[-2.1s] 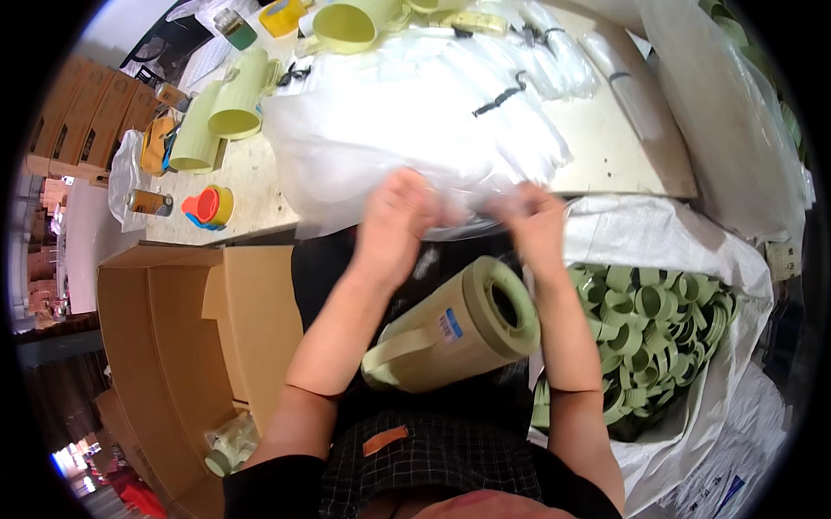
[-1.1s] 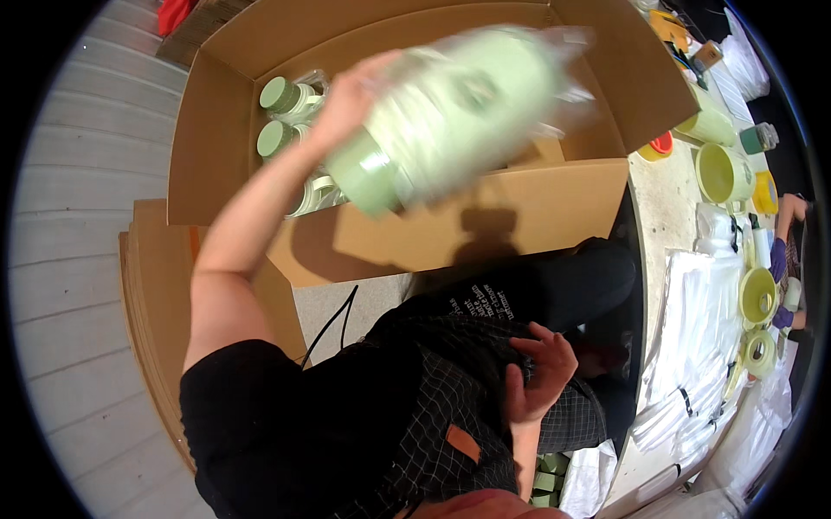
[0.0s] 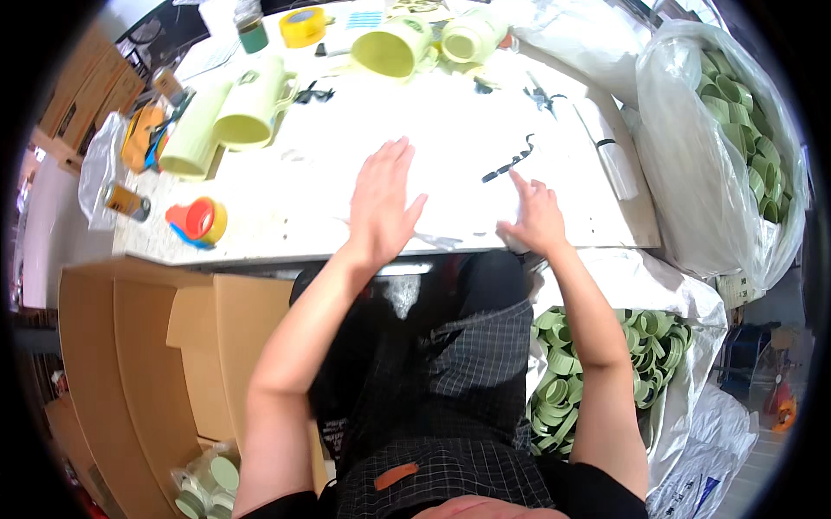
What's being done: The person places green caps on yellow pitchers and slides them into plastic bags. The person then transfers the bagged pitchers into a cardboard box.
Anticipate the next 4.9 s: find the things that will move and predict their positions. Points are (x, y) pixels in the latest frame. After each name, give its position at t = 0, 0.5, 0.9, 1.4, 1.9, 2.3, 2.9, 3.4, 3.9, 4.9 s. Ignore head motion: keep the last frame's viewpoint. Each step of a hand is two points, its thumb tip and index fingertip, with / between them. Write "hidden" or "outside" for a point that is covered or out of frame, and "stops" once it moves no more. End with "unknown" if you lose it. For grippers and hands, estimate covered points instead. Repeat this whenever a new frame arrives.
yellow pitcher: (253, 104) (253, 104) (253, 104) (253, 104) (253, 104) (240, 115) (261, 175) (415, 280) (484, 333) (447, 345)
green cap: hidden hidden hidden hidden hidden hidden hidden (573, 336) (528, 339) (398, 406)
tied bundle of plastic bags: (496, 173) (469, 134) stops
tied bundle of plastic bags: (606, 147) (606, 147) (606, 147) (615, 155) (529, 152) stops
left hand: (420, 195)/(409, 148) (470, 226)/(474, 175) (458, 215)/(474, 170) (457, 223)/(476, 172) (429, 181)/(409, 128) (226, 120)/(221, 124) (200, 219)/(200, 203) (339, 293)/(349, 269) (362, 302)/(374, 282) (421, 369)/(410, 333)
right hand: (507, 221)/(515, 168) (467, 171)/(487, 143) (492, 212)/(522, 185) (614, 175)/(632, 161) (533, 197)/(544, 161) (634, 207)/(661, 178) (682, 203)/(702, 193) (567, 343)/(578, 330) (575, 382)/(585, 324) (594, 378)/(596, 367)

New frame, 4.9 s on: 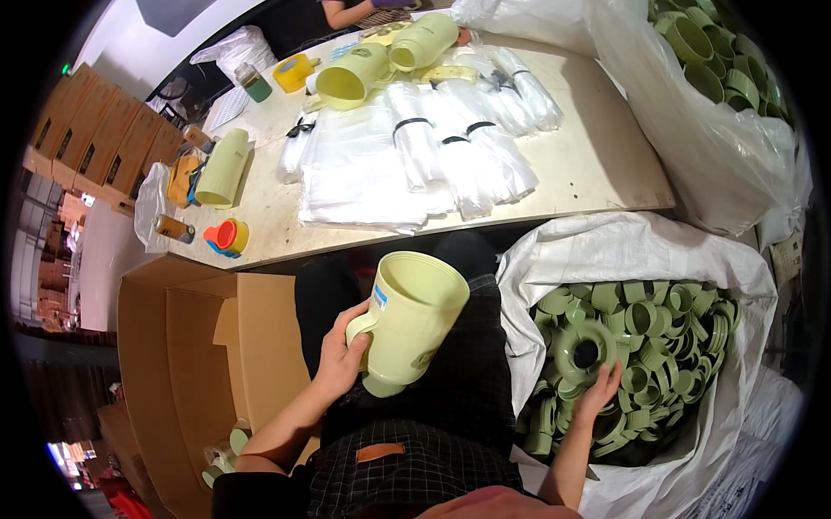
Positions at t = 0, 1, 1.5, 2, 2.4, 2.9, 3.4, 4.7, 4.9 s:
yellow pitcher: (408, 318) (403, 348) (427, 335) (424, 339) (419, 343) (419, 343) (419, 343) (234, 381) (287, 402)
green cap: (382, 384) hidden hidden (364, 365) (360, 369) (360, 369) (360, 369) (216, 430) (276, 420)
green base ring: (584, 352) (459, 318) (468, 296) (482, 317) (477, 320) (477, 320) (477, 320) hidden hidden
clear plastic bag: hidden hidden hidden hidden (360, 184) (369, 189) (379, 188) (227, 379) (279, 397)
left hand: (368, 333)/(368, 305) (378, 346)/(386, 316) (407, 381)/(405, 344) (365, 210)/(358, 204) (395, 186)/(391, 188) (384, 163)/(381, 169) (411, 224)/(419, 234) (198, 407)/(208, 399) (248, 406)/(254, 408)
right hand: (606, 366)/(611, 354) (440, 373)/(435, 322) (452, 302)/(458, 277) (458, 281)/(454, 267) (395, 234)/(397, 198) (414, 227)/(435, 188) (421, 249)/(417, 230) (342, 423)/(314, 397) (390, 386)/(379, 369)

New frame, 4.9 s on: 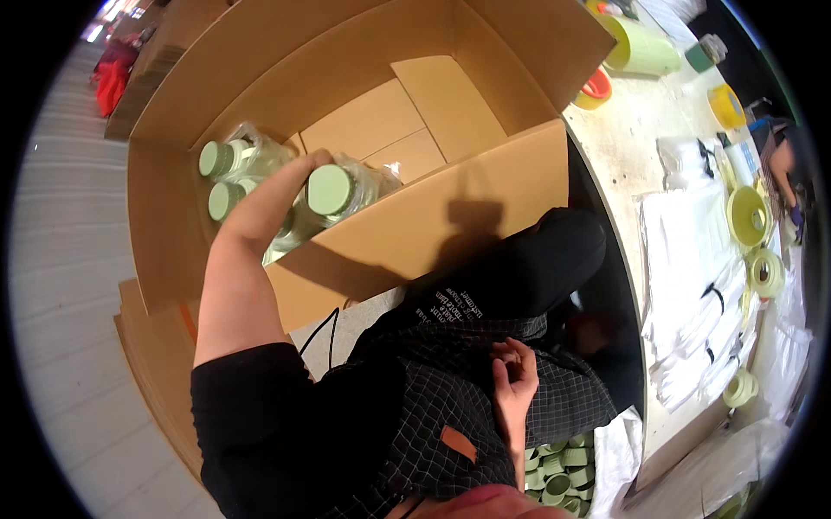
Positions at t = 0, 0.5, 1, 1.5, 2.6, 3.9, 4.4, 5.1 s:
yellow pitcher: (639, 47) (639, 47) (662, 96) (674, 230) (596, 374) (572, 407) (585, 395) (585, 395)
green cap: hidden hidden hidden (582, 458) (511, 367) hidden (512, 343) (512, 343)
left hand: (331, 157)/(330, 162) (611, 155)/(622, 123) (629, 72)/(621, 69) (651, 161)/(653, 160) (586, 365)/(624, 320) (543, 398)/(576, 365) (647, 337)/(644, 337) (674, 270)/(668, 262)
right hand: (496, 361)/(508, 340) (531, 328)/(539, 313) (548, 452)/(557, 455) (586, 462)/(586, 477) (481, 455)/(492, 456) (588, 439)/(616, 419) (642, 411)/(648, 389) (638, 371)/(637, 360)

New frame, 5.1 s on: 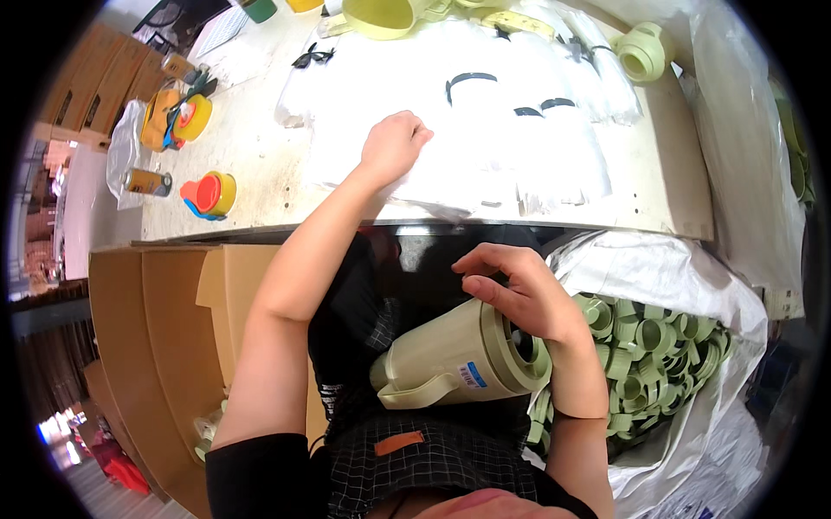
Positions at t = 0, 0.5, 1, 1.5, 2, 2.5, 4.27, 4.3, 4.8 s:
yellow pitcher: (448, 361) (448, 361) (448, 361) (288, 315) (256, 355) (225, 358) stops
yellow pitcher: (380, 14) (380, 14) (380, 14) (380, 14) (380, 14) (383, 3) (390, 317) (404, 323) (450, 326)
green cap: (380, 374) (380, 374) (380, 374) (341, 408) (252, 369) (223, 366) stops
green cap: hidden hidden hidden hidden hidden hidden (420, 414) (423, 417) (407, 401)
green base ring: (517, 345) (517, 345) (517, 345) (225, 257) hidden hidden hidden hidden hidden
clear plastic bag: (390, 149) (466, 234) (512, 250) (294, 285) (261, 342) hidden hidden hidden hidden
left hand: (429, 133)/(420, 137) (451, 184)/(463, 200) (450, 268)/(441, 252) (276, 380)/(243, 357) (232, 366)/(227, 362) (185, 340)/(166, 333) (333, 247)/(394, 220) (371, 248)/(411, 221) (404, 352)/(405, 316)
right hand: (468, 280)/(463, 268) (510, 226)/(516, 204) (577, 304)/(575, 305) (371, 419)/(352, 366) (396, 356)/(385, 326) outside (522, 393)/(541, 379) (541, 381)/(554, 373) (564, 367)/(566, 364)

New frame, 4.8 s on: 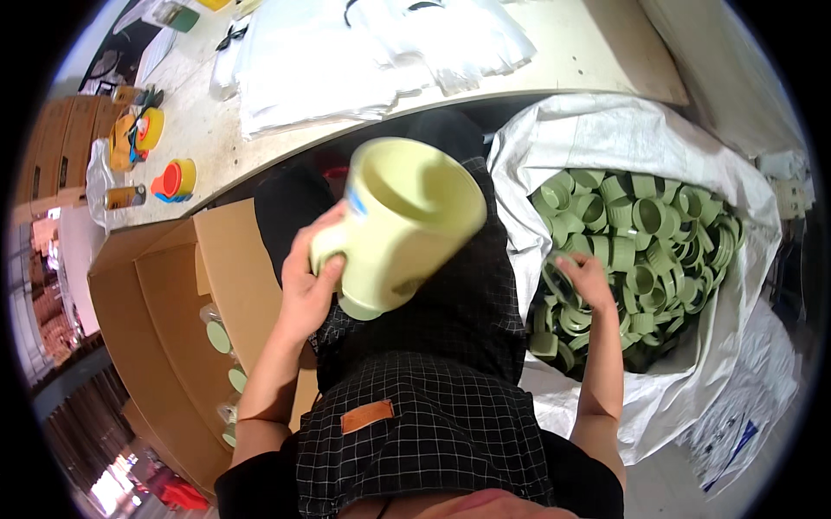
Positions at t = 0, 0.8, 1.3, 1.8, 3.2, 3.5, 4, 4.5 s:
yellow pitcher: (400, 227) (405, 260) (425, 268) (402, 258) (398, 220) (199, 301) (240, 281) (195, 271)
yellow pitcher: hidden hidden hidden hidden hidden (216, 42) (261, 179) (291, 162)
green cap: (360, 308) hidden hidden (343, 301) hidden (267, 384) (234, 295) (193, 282)
green base ring: (561, 282) (436, 218) (464, 232) (459, 215) (402, 170) (144, 250) hidden hidden
clear plastic bag: hidden hidden hidden (275, 76) (394, 197) (187, 288) (243, 272) hidden
left hand: (341, 253)/(337, 219) (365, 291)/(361, 255) (377, 303)/(371, 264) (323, 56)/(319, 52) (333, 294)/(315, 269) (180, 358)/(167, 348) (221, 299)/(219, 305) (164, 259)/(156, 252)
right hand: (557, 261)/(560, 260) (445, 270)/(440, 214) (434, 97)/(418, 156) (413, 150)/(409, 165) (415, 305)/(408, 280) (312, 388)/(265, 357) (360, 217)/(344, 170) (359, 156)/(289, 104)

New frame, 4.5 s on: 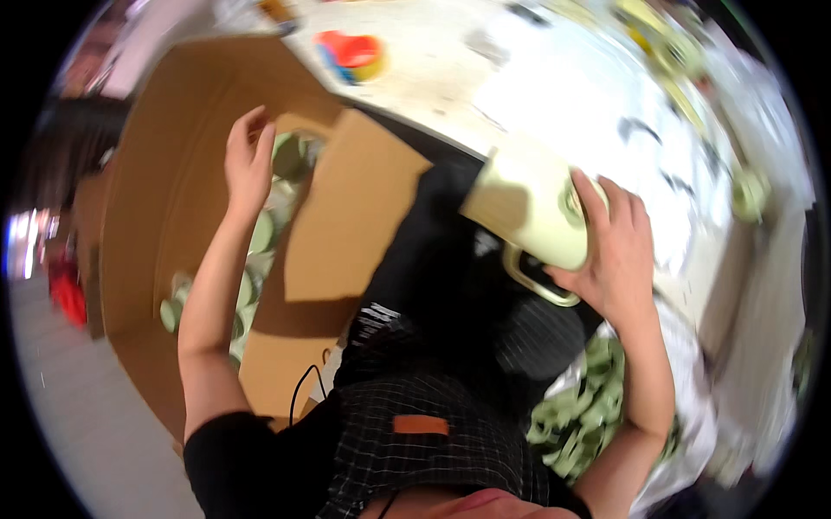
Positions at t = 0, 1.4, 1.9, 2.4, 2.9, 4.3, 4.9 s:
yellow pitcher: (539, 214) (515, 315) (520, 291) (554, 333) (515, 355) (537, 319) (534, 318)
green cap: hidden (531, 319) (422, 335) (430, 328) hidden (442, 329) (443, 332)
green base ring: hidden hidden hidden (568, 402) (580, 357) (600, 322) (599, 316)
clear plastic bag: hidden hidden hidden hidden hidden (536, 124) (592, 214)
left hand: (269, 127)/(262, 110) (409, 218)/(428, 211) (551, 225)/(557, 214) (498, 318)/(515, 269) (491, 323)/(509, 295) (573, 133)/(570, 126) (615, 221)/(607, 241)
right hand: (571, 254)/(580, 174) (565, 380)/(610, 357) (530, 410)/(537, 407) (574, 396)/(571, 394) (548, 409)/(570, 358) (592, 306)/(589, 264) (581, 253)/(595, 237)

